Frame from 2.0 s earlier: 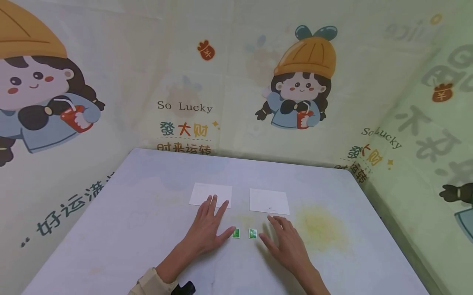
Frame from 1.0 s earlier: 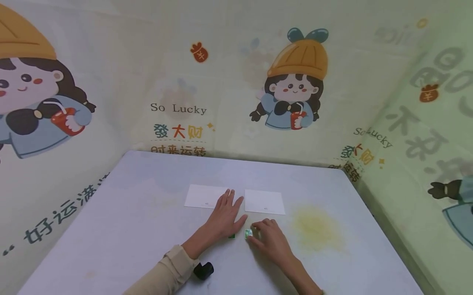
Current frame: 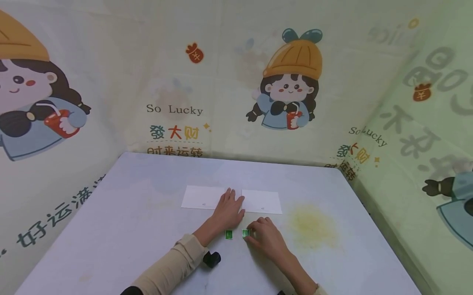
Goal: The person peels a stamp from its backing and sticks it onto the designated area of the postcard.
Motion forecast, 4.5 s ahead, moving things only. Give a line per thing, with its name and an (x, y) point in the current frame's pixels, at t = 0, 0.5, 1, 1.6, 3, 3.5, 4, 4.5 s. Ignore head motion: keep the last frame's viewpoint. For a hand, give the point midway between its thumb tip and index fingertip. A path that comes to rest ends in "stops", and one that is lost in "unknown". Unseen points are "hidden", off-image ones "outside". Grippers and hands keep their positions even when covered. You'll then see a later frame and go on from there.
left hand: (243, 206) (244, 208) (244, 209) (244, 207) (237, 230) (243, 238) (243, 239) (239, 243)

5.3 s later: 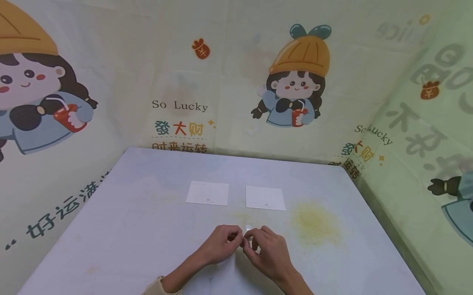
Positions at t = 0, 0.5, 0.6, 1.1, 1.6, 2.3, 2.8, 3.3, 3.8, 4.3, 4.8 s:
green postage stamp: (245, 232) (244, 234) (244, 234) (238, 233) (240, 235) (242, 240) (243, 240) (251, 232) (259, 229) (267, 225) (275, 220)
left hand: (244, 243) (239, 242) (237, 242) (234, 241) (235, 243) (239, 249) (242, 248) (246, 243) (246, 233) (248, 223) (245, 214)
right hand: (245, 244) (252, 241) (255, 241) (255, 238) (247, 244) (241, 253) (242, 250) (254, 237) (262, 233) (270, 228) (279, 222)

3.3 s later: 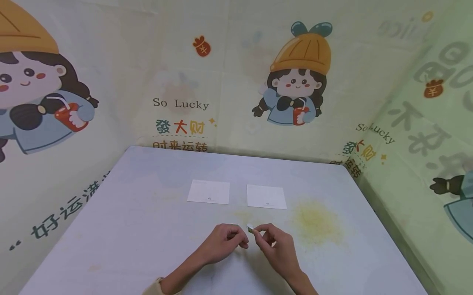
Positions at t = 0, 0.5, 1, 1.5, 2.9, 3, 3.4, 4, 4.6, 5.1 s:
green postage stamp: (251, 230) (259, 228) (267, 224) (276, 219) (283, 201) (283, 201) (282, 198) (282, 196) (281, 193) (281, 192)
left hand: (246, 242) (246, 232) (248, 222) (245, 212) (243, 199) (243, 199) (246, 199) (250, 199) (250, 199) unknown
right hand: (253, 236) (262, 231) (270, 227) (280, 221) (288, 202) (288, 202) (287, 198) (287, 196) (286, 193) (286, 192)

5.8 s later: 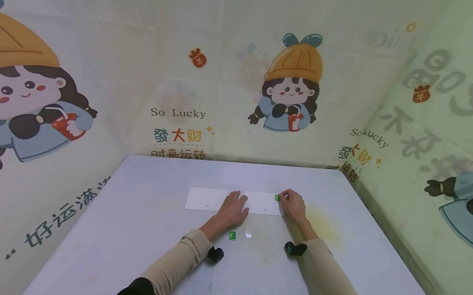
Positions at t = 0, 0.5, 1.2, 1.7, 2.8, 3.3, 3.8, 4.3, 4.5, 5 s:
right hand: (282, 198) (282, 198) (286, 197) (280, 202) (272, 205) (272, 204) (274, 205) stops

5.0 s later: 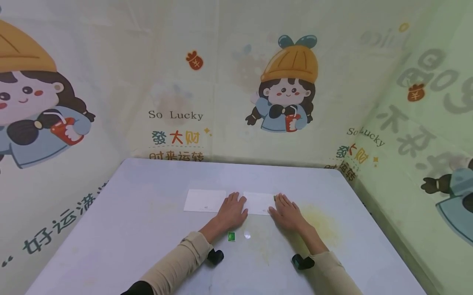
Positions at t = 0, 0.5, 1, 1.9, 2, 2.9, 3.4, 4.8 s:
left hand: (246, 206) (246, 206) (246, 205) (244, 207) (244, 208) (227, 212) (212, 213) (192, 210)
right hand: (275, 204) (281, 201) (282, 204) (278, 210) (278, 210) (263, 214) (252, 216) (233, 242)

